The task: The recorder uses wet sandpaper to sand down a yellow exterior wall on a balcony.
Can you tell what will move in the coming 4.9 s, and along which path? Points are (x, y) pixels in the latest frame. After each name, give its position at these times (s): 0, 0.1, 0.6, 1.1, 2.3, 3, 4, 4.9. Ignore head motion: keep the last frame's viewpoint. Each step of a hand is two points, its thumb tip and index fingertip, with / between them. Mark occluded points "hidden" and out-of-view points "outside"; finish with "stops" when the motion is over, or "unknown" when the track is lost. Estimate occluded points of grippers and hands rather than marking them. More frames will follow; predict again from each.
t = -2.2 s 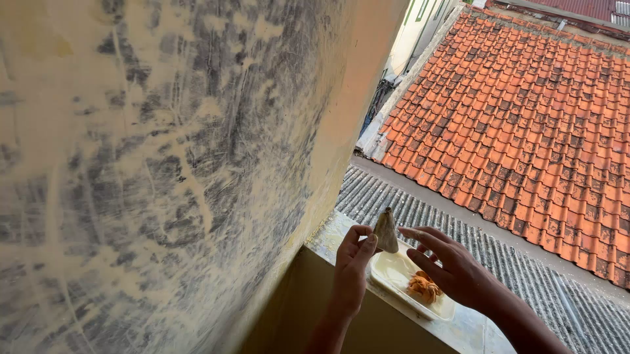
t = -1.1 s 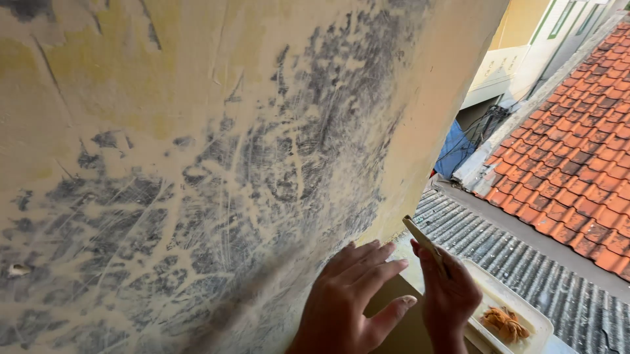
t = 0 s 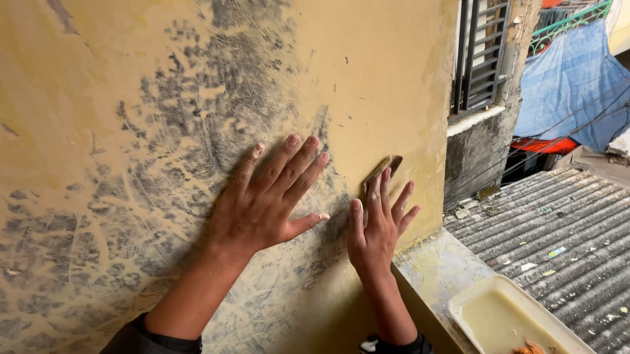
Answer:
folded piece of sandpaper: (382, 173) (376, 182) (386, 170) (368, 184) (375, 175) (388, 171) (367, 194) (357, 202)
left hand: (324, 218)/(325, 154) (320, 217)/(321, 151) (320, 214)/(318, 149) (318, 214)/(317, 147) (325, 222)/(306, 142) (331, 219)/(314, 141) stops
right hand: (352, 208)/(374, 179) (349, 209)/(370, 183) (356, 204)/(378, 175) (334, 217)/(363, 188) (344, 210)/(371, 179) (354, 203)/(380, 176) (348, 216)/(373, 187) (338, 226)/(358, 195)

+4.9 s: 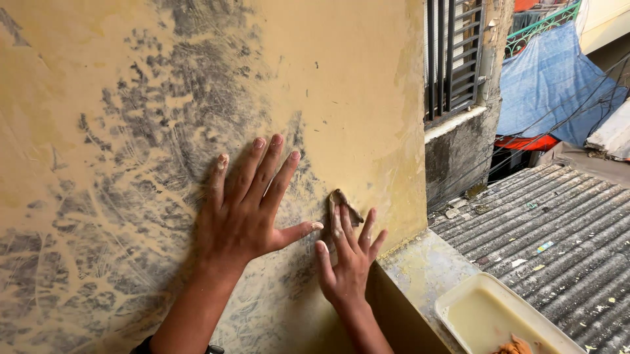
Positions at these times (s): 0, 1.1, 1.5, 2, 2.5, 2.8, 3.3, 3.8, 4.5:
folded piece of sandpaper: (344, 208) (369, 180) (339, 194) (363, 183) (331, 204) (339, 185) (339, 199) (350, 162) (342, 169)
left hand: (319, 226)/(293, 152) (320, 222)/(296, 150) (322, 228)/(297, 153) (313, 208)/(301, 152) (312, 209)/(297, 152) (312, 209)/(296, 151) (307, 204)/(291, 149) (311, 211)/(289, 154) (300, 211)/(279, 162)
right hand: (326, 234)/(344, 201) (345, 212)/(362, 182) (327, 221)/(346, 186) (334, 218)/(350, 188) (312, 226)/(331, 192) (315, 213)/(337, 181) (317, 225)/(334, 195) (321, 199)/(340, 164) (308, 212)/(332, 174)

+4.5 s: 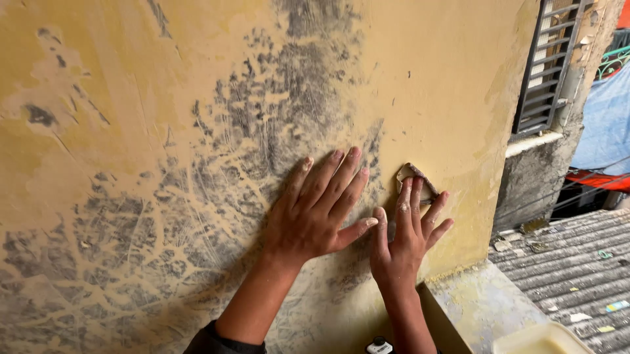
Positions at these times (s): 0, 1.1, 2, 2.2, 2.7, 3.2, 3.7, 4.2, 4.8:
folded piece of sandpaper: (416, 184) (395, 190) (414, 192) (402, 222) (395, 223) (386, 265) (372, 304) (370, 314) (379, 312)
orange rag: outside outside outside outside outside outside outside outside (553, 353)
left hand: (372, 217)/(362, 168) (366, 212)/(361, 170) (362, 211)/(358, 174) (365, 209)/(354, 175) (363, 213)/(351, 177) (351, 258)/(356, 235) (350, 305)/(358, 294) (349, 303)/(355, 293) (356, 299)/(364, 290)
right hand: (374, 219)/(405, 187) (362, 222)/(385, 189) (380, 222)/(403, 191) (368, 250)/(393, 219) (369, 251)/(388, 222) (370, 296)/(378, 270) (364, 353)/(369, 316) outside outside/(540, 349)

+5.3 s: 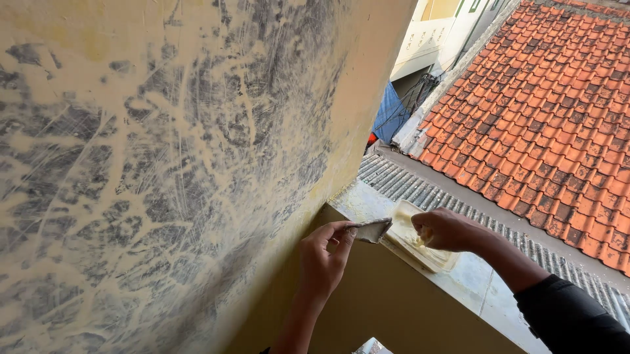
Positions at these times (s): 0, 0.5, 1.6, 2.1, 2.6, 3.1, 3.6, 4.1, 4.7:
folded piece of sandpaper: (370, 231) (373, 234) (409, 23) outside outside outside outside (390, 9) (377, 62)
orange rag: (425, 234) (428, 242) outside (392, 61) (399, 42) (406, 24) (378, 81) (376, 56) (372, 118)
left hand: (352, 228)/(351, 223) (354, 233)/(353, 227) (387, 30)/(371, 23) outside outside outside outside outside (345, 53)/(383, 48)
right hand: (427, 239)/(427, 234) (429, 237)/(433, 235) outside (388, 61)/(378, 59) unknown

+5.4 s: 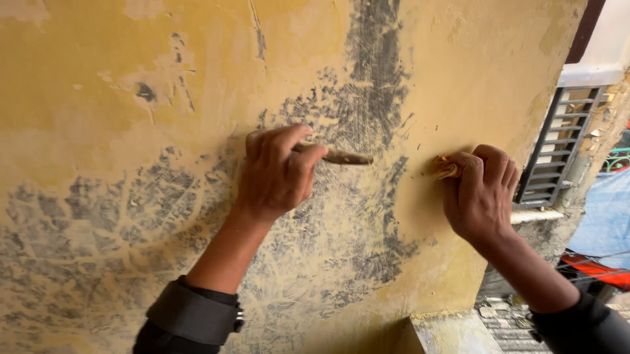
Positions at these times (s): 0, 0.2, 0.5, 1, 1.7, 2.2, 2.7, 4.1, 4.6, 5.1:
folded piece of sandpaper: (340, 156) (319, 129) (310, 124) (282, 114) (297, 113) (302, 114) (305, 114) (330, 160) (331, 253) (329, 317)
orange rag: (448, 167) (369, 249) (362, 186) (341, 175) outside outside hidden outside outside outside
left hand: (309, 148)/(320, 146) (289, 139)/(294, 124) (284, 136)/(283, 118) (258, 125)/(242, 105) (261, 122)/(257, 98) (267, 123)/(264, 100) (269, 124)/(266, 101) (300, 160)/(303, 148) (306, 252)/(304, 245) (313, 318)/(292, 305)
right hand: (441, 183)/(440, 172) (383, 248)/(371, 246) (378, 190)/(362, 187) (360, 176)/(342, 166) outside outside unknown

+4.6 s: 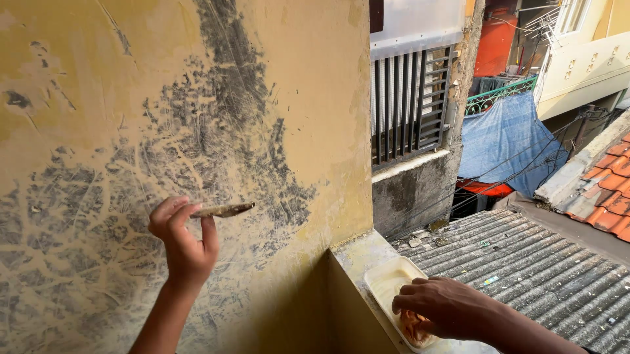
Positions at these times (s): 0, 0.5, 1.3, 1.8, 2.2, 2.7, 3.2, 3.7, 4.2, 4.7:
folded piece of sandpaper: (224, 209) (244, 266) (263, 241) (300, 189) (304, 150) (288, 96) (289, 112) (282, 148) (262, 11) (257, 34)
orange rag: (414, 325) (412, 307) (412, 307) hidden hidden hidden hidden hidden hidden hidden
left hand: (205, 216)/(195, 206) (232, 273)/(206, 264) (253, 260)/(241, 257) (288, 214)/(293, 207) (289, 173)/(294, 163) (276, 118)/(274, 117) (292, 165)/(289, 126) (288, 201)/(285, 159) (306, 101)/(271, 26) (281, 129)/(272, 47)
right hand: (417, 322)/(401, 316) (395, 283)/(380, 268) (304, 157)/(288, 126) (311, 101)/(322, 63) (325, 97)/(332, 59) (325, 96)/(329, 60) (325, 99)/(329, 64) (323, 101)/(326, 66) stops

